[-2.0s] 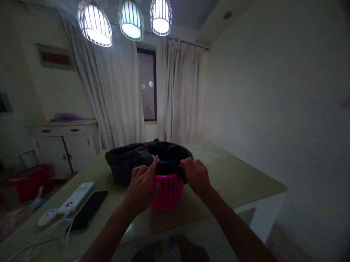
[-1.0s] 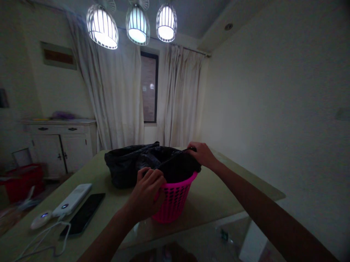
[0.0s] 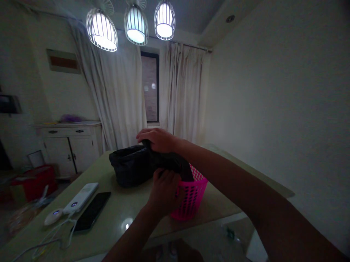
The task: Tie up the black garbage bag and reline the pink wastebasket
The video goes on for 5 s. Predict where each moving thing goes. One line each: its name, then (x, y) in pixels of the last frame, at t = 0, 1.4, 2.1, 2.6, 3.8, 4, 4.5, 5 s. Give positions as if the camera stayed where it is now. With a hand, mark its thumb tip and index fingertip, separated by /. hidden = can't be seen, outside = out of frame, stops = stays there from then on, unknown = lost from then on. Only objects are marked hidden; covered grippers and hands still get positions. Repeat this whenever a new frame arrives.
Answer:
pink plastic wastebasket: (190, 193) (173, 187) stops
black garbage bag: (171, 164) (169, 155) (171, 155) (170, 161) (175, 160) (171, 159) (172, 163) (171, 162)
left hand: (178, 185)/(179, 185) (138, 143)/(141, 140) (162, 162)/(152, 134) (149, 140)/(147, 151) (179, 153)/(177, 151) (172, 147)/(172, 149) (167, 153)/(175, 149) (167, 147)/(169, 150)
right hand: (149, 142)/(138, 144) (212, 155)/(215, 154) (171, 148)/(169, 150) (199, 150)/(198, 151) (165, 166)/(167, 163) (165, 162)/(165, 161) (166, 156)/(168, 157) (169, 167)/(167, 160)

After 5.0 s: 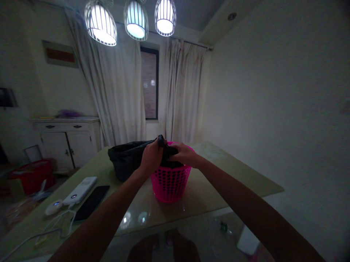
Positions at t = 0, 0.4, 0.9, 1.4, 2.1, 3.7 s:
pink plastic wastebasket: (170, 178) (170, 178) (170, 178) (168, 178) (165, 173) (165, 173)
black garbage bag: (169, 154) (166, 155) (167, 157) (174, 128) (212, 150) (207, 167)
black garbage bag: (127, 160) (127, 160) (127, 160) (127, 160) (127, 155) (152, 120)
left hand: (165, 142)/(167, 145) (162, 137)/(161, 148) (153, 150)/(146, 142) (169, 169)/(169, 169) (133, 162)/(133, 162) (134, 103)/(143, 112)
right hand: (167, 161)/(165, 154) (176, 156)/(170, 156) (177, 147)/(175, 148) (189, 118)/(187, 121) (219, 141)/(218, 141) (168, 133)/(168, 128)

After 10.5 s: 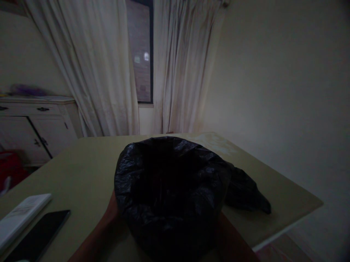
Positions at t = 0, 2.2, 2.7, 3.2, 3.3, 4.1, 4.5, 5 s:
black garbage bag: hidden hidden hidden (185, 218) hidden (204, 180) (176, 103) (65, 99)

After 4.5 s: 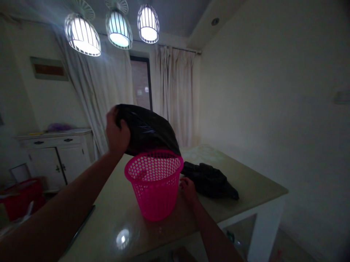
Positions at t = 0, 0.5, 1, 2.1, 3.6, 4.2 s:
black garbage bag: (209, 181) (209, 181) (209, 181) (209, 174) (158, 168) (159, 168)
black garbage bag: (147, 132) (114, 134) (99, 168) (91, 177) stops
left hand: (127, 120)/(119, 108) (95, 144)/(79, 133) (112, 168)/(109, 159) (132, 200)/(141, 192) (150, 160)/(153, 161) (150, 160)/(153, 158)
right hand: (182, 180)/(180, 181) (181, 180)/(179, 180) (181, 180)/(179, 181) (212, 163)/(212, 162) (165, 176)/(169, 167) (162, 170)/(175, 170)

